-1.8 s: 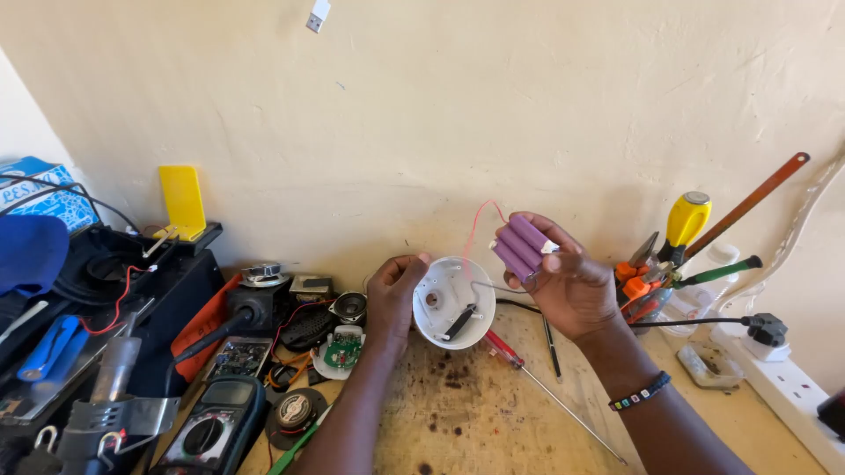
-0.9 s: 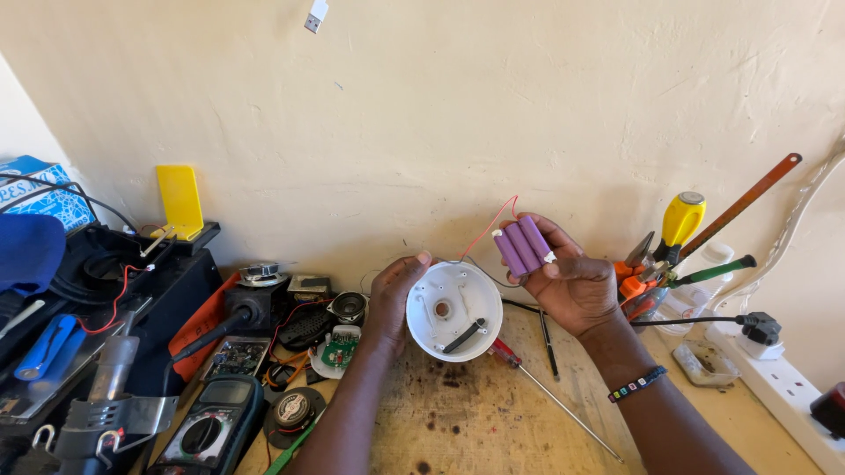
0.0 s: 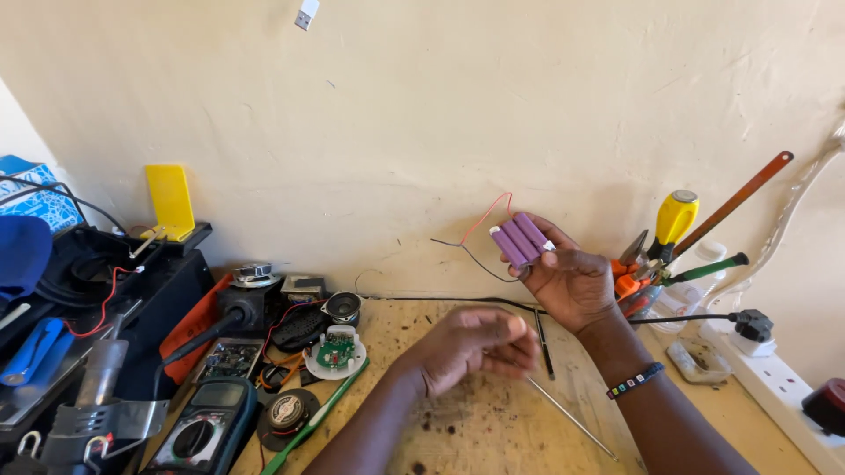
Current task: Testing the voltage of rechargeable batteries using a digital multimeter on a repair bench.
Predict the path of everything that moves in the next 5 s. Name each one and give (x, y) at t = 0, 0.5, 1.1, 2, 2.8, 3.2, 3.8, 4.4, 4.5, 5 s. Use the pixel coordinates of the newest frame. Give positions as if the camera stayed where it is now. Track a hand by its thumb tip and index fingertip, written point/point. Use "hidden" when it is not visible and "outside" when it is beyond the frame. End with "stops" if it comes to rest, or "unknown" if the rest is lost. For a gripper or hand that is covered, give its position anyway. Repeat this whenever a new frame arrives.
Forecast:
purple three-cell battery pack with wires: (520, 239) (490, 266) (457, 275) (442, 286) (457, 290) (460, 288) (448, 283) (438, 280) (430, 281) (436, 280)
left hand: (520, 326)/(534, 342) (459, 277)/(460, 268) (444, 269)/(439, 261) (431, 274)/(436, 287) (456, 276)/(456, 259) (454, 280)/(457, 262) (448, 275)/(446, 256) (425, 267)/(420, 249) (409, 260)/(404, 246) (415, 260)/(408, 249)
right hand: (548, 260)/(520, 219) (514, 290)/(486, 233) (474, 302)/(467, 260) (475, 279)/(465, 303) (466, 302)/(466, 281) (465, 300)/(467, 277) (483, 284)/(486, 268) (447, 303)/(459, 300) (448, 312)/(462, 308) (452, 308)/(455, 295)

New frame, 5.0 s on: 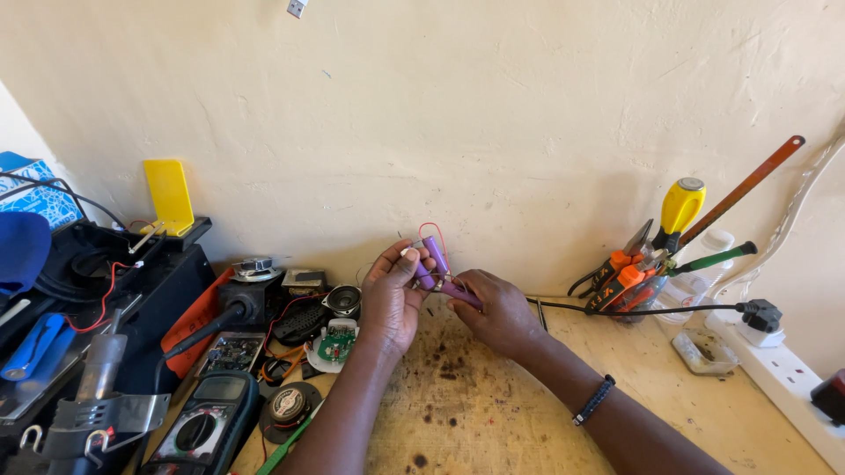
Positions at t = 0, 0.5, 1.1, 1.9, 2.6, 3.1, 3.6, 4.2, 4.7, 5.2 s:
purple three-cell battery pack with wires: (436, 273) (438, 272) (441, 267) (454, 275) (460, 291) (470, 299) (448, 292) (449, 298) stops
left hand: (413, 253)/(407, 242) (422, 254)/(414, 242) (420, 249)/(420, 236) (450, 265)/(442, 245) (451, 273)/(455, 259) (462, 282)/(474, 273) (470, 307)/(466, 281) (464, 308)/(456, 287) stops
right hand: (452, 300)/(455, 287) (456, 297)/(454, 288) (453, 297)/(450, 286) (463, 300)/(456, 285) (469, 286)/(458, 266) (476, 280)/(472, 272) (525, 266)/(524, 271) (532, 288)/(542, 301) (536, 293)/(544, 302) (548, 290)/(561, 292)

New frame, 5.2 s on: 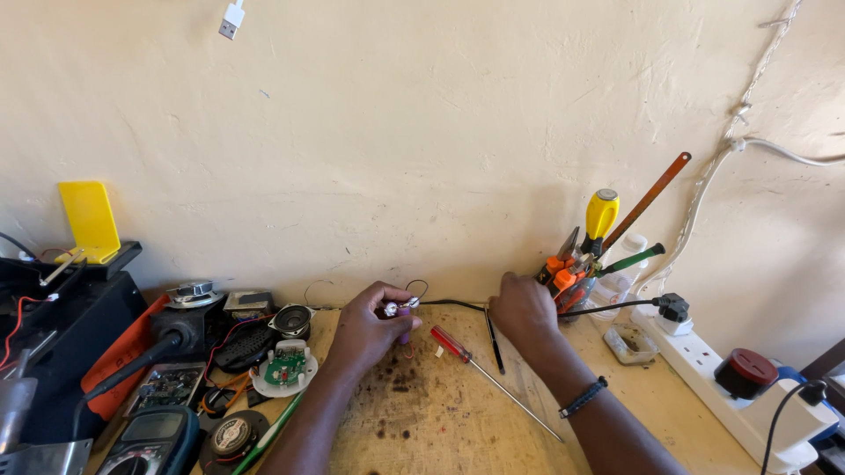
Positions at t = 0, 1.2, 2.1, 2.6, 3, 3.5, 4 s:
purple three-cell battery pack with wires: (401, 314) (404, 312) (403, 312) (400, 311) (393, 308) (389, 299) (400, 305)
small black cutting pliers: hidden (486, 297) (476, 286) (471, 265) (439, 287) (443, 287) (457, 287)
left hand: (418, 326)/(409, 297) (422, 333)/(417, 304) (423, 331)/(420, 304) (414, 321)/(417, 296) (412, 322)/(410, 292) (415, 314)/(402, 281) (396, 298)/(399, 280)
right hand: (495, 298)/(507, 299) (497, 284)/(497, 295) (481, 274)/(487, 283) (481, 290)/(481, 274) (449, 308)/(430, 290) (437, 293)/(435, 300) (440, 292)/(435, 293)

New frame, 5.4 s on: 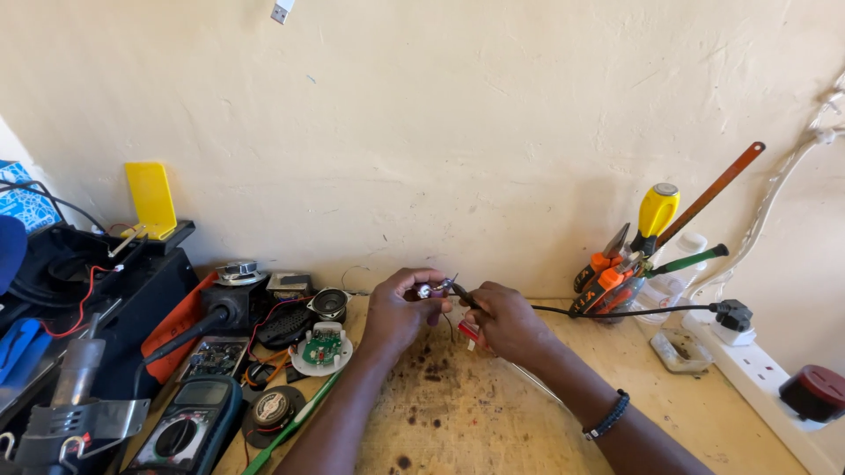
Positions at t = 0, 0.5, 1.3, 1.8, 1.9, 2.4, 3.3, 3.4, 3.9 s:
long red-handled screwdriver: (522, 375) (522, 375) (512, 395) stops
left hand: (454, 306)/(440, 277) (458, 306)/(451, 275) (455, 306)/(447, 277) (449, 309)/(449, 278) (450, 308)/(449, 276) (448, 308)/(451, 276) (452, 314)/(461, 282) stops

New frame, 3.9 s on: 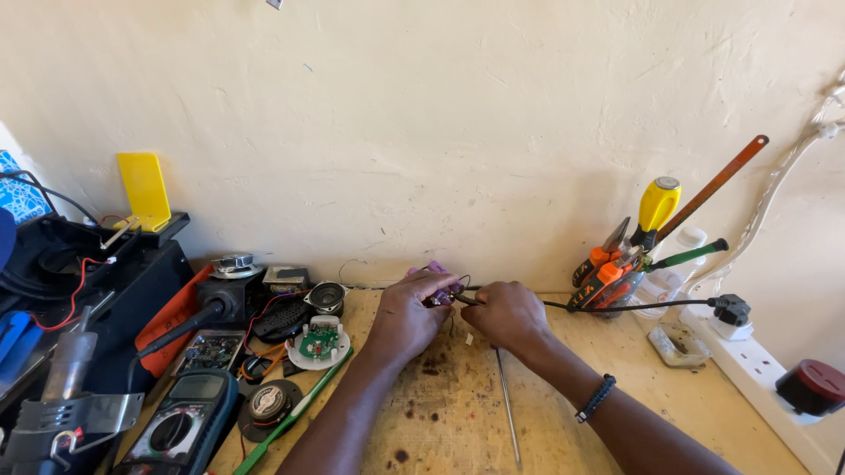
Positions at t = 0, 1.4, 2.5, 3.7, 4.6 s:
long red-handled screwdriver: (504, 389) (504, 389) (523, 378) (510, 379) (521, 383)
left hand: (452, 308)/(460, 273) (448, 301)/(455, 270) (448, 299)/(453, 262) (438, 303)/(441, 265) (441, 306)/(441, 266)
right hand: (473, 312)/(480, 324) (470, 323)/(474, 317) (457, 305)/(462, 316) (457, 317)/(459, 319) (455, 302)/(453, 313)

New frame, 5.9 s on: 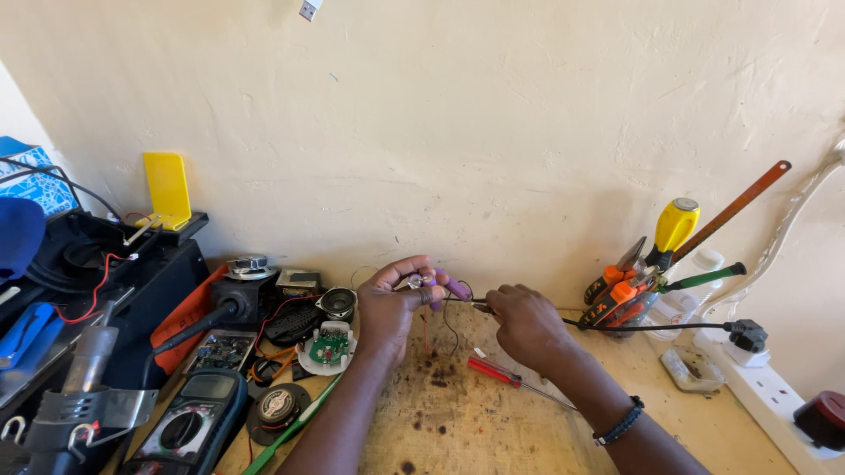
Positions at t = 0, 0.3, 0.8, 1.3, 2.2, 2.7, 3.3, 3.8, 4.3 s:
purple three-cell battery pack with wires: (437, 286) (435, 290) (437, 291) (456, 305) (464, 296) (466, 300) stops
small black cutting pliers: (481, 306) (480, 306) (495, 297) (491, 296) (501, 292) stops
left hand: (443, 292)/(427, 261) (437, 284)/(418, 258) (453, 287)/(433, 261) (458, 297)/(461, 273) (461, 302)/(461, 285) (460, 306)/(462, 288) stops
right hand: (505, 320)/(498, 321) (508, 313)/(493, 316) (514, 313)/(494, 318) (441, 314)/(451, 293) (473, 304)/(471, 286) (471, 314)/(471, 296) stops

